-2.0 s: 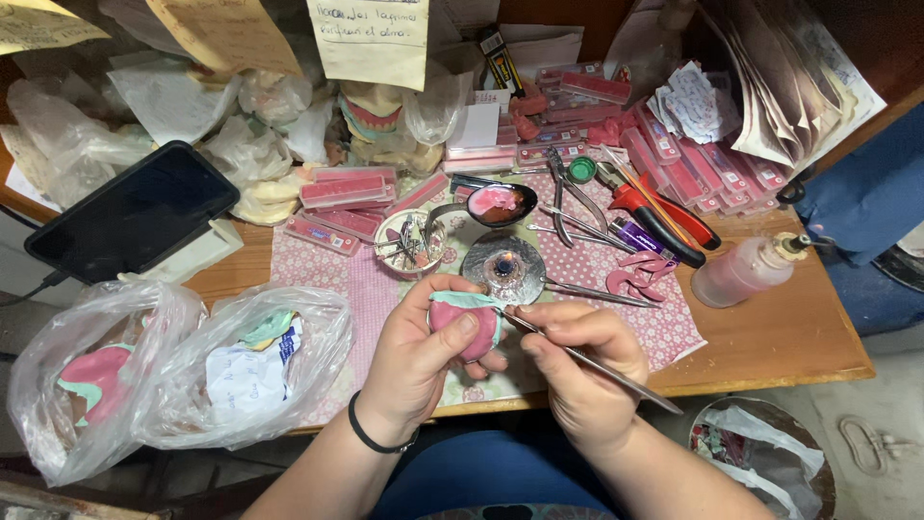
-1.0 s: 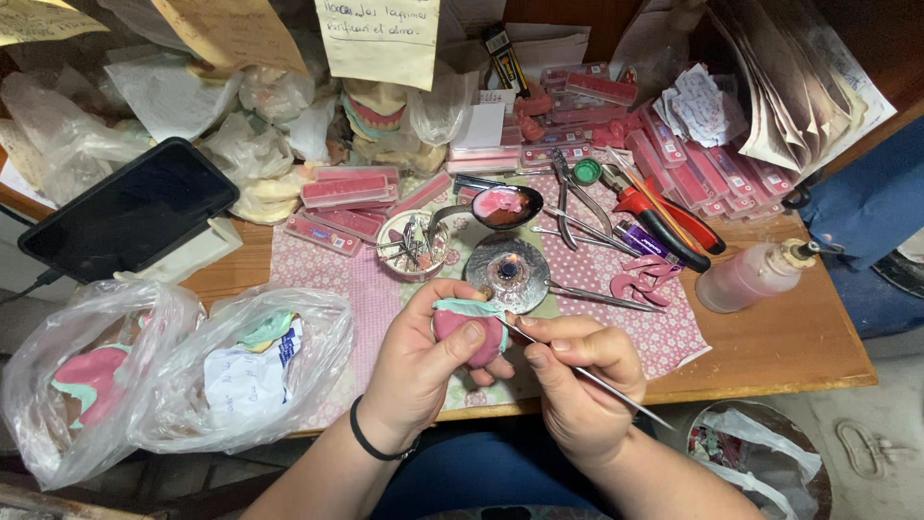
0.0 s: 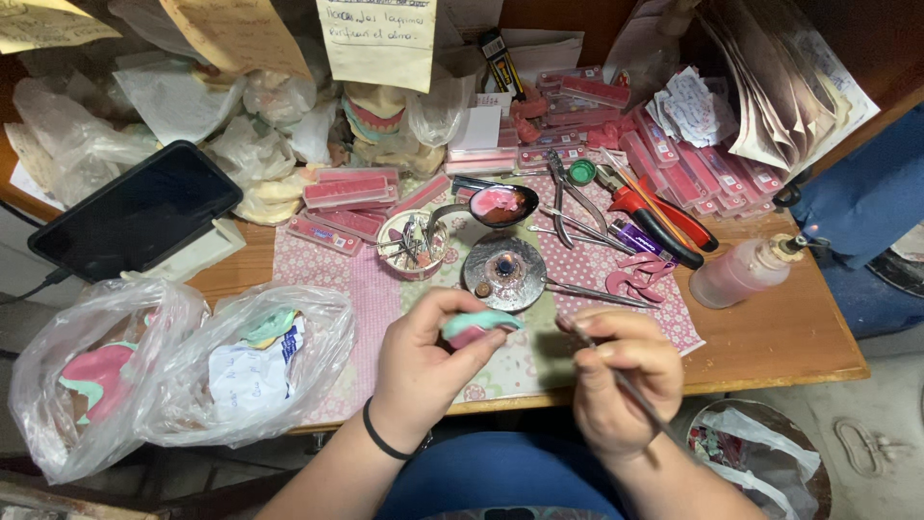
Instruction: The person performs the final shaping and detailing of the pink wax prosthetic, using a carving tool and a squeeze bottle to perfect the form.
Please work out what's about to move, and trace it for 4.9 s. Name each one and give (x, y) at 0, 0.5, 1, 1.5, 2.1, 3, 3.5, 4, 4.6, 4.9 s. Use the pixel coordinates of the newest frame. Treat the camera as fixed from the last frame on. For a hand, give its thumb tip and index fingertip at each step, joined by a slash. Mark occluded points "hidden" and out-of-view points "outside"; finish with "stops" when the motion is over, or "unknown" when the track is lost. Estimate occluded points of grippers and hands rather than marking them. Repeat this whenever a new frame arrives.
pink wax prosthetic on green dental cast: (476, 328) (455, 320) (459, 341) (466, 334) (472, 333) (465, 335) (452, 333) (456, 329) stops
flat-handled metal scalpel: (621, 378) (642, 345) (624, 325) (669, 324) stops
thin double-ended metal wax carver: (583, 228) (583, 228) (583, 228) (583, 228) (587, 220) (598, 285) stops
left hand: (501, 336)/(482, 312) (470, 332)/(457, 292) (457, 353)/(457, 309) (471, 338)/(460, 324) (425, 324)/(433, 318) (476, 368)/(464, 342) (473, 367)/(450, 343) (473, 363)/(452, 338) (472, 359)/(453, 331) (466, 355)/(457, 328)
right hand: (590, 357)/(608, 360) (630, 341)/(632, 267) (613, 336)/(619, 349) (564, 390)/(560, 398) (612, 241)/(614, 231) (569, 272)/(551, 254) (592, 269)/(571, 269) stops

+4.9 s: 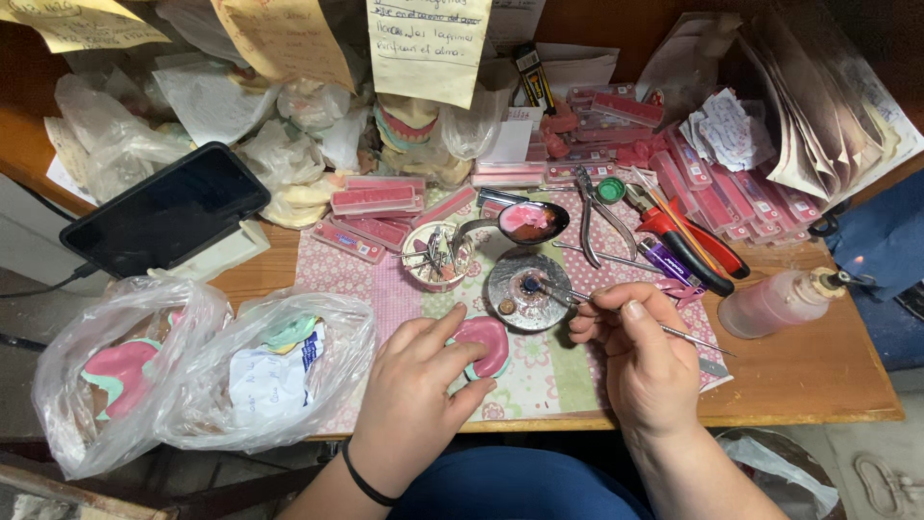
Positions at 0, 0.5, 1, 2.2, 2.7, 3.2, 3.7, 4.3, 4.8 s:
thin double-ended metal wax carver: (635, 316) (636, 318) (635, 317) (599, 414) (583, 419) (596, 395) (593, 385) (629, 342) (625, 343)
right hand: (630, 304)/(606, 303) (630, 305)/(605, 303) (631, 306)/(605, 304) (554, 400)/(538, 392) (544, 397)/(527, 398) (559, 379)/(541, 381) (557, 365)/(535, 363) (605, 320)/(580, 304) (601, 324)/(578, 308)

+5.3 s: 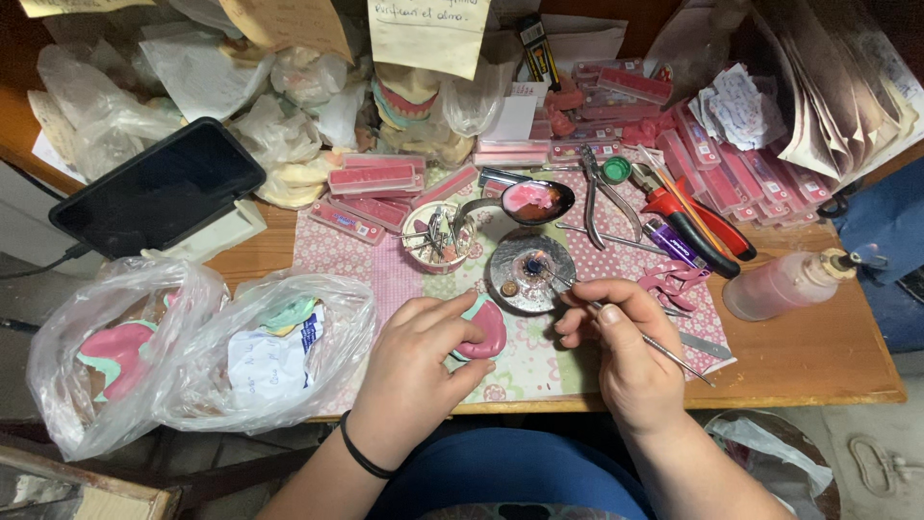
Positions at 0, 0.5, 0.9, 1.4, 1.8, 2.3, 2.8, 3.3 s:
pink wax prosthetic on green dental cast: (478, 329) (476, 329) (476, 330) (478, 330) (479, 331) (479, 332) (476, 332) (469, 359)
thin double-ended metal wax carver: (630, 328) (602, 371) (599, 368) (586, 359) (582, 365) (682, 241) (596, 199) (605, 234)
left hand: (490, 364)/(479, 347) (491, 364)/(482, 347) (490, 365)/(483, 351) (490, 365)/(482, 347) (492, 366)/(484, 348) (489, 365)/(483, 348) (489, 368)/(479, 350) (483, 397)/(464, 385)
right hand: (605, 309)/(581, 291) (570, 354)/(543, 363) (568, 349)/(539, 360) (552, 340)/(526, 342) (547, 342)/(523, 347) (681, 283)/(654, 224) (605, 228)/(615, 217) (592, 315)/(605, 320)

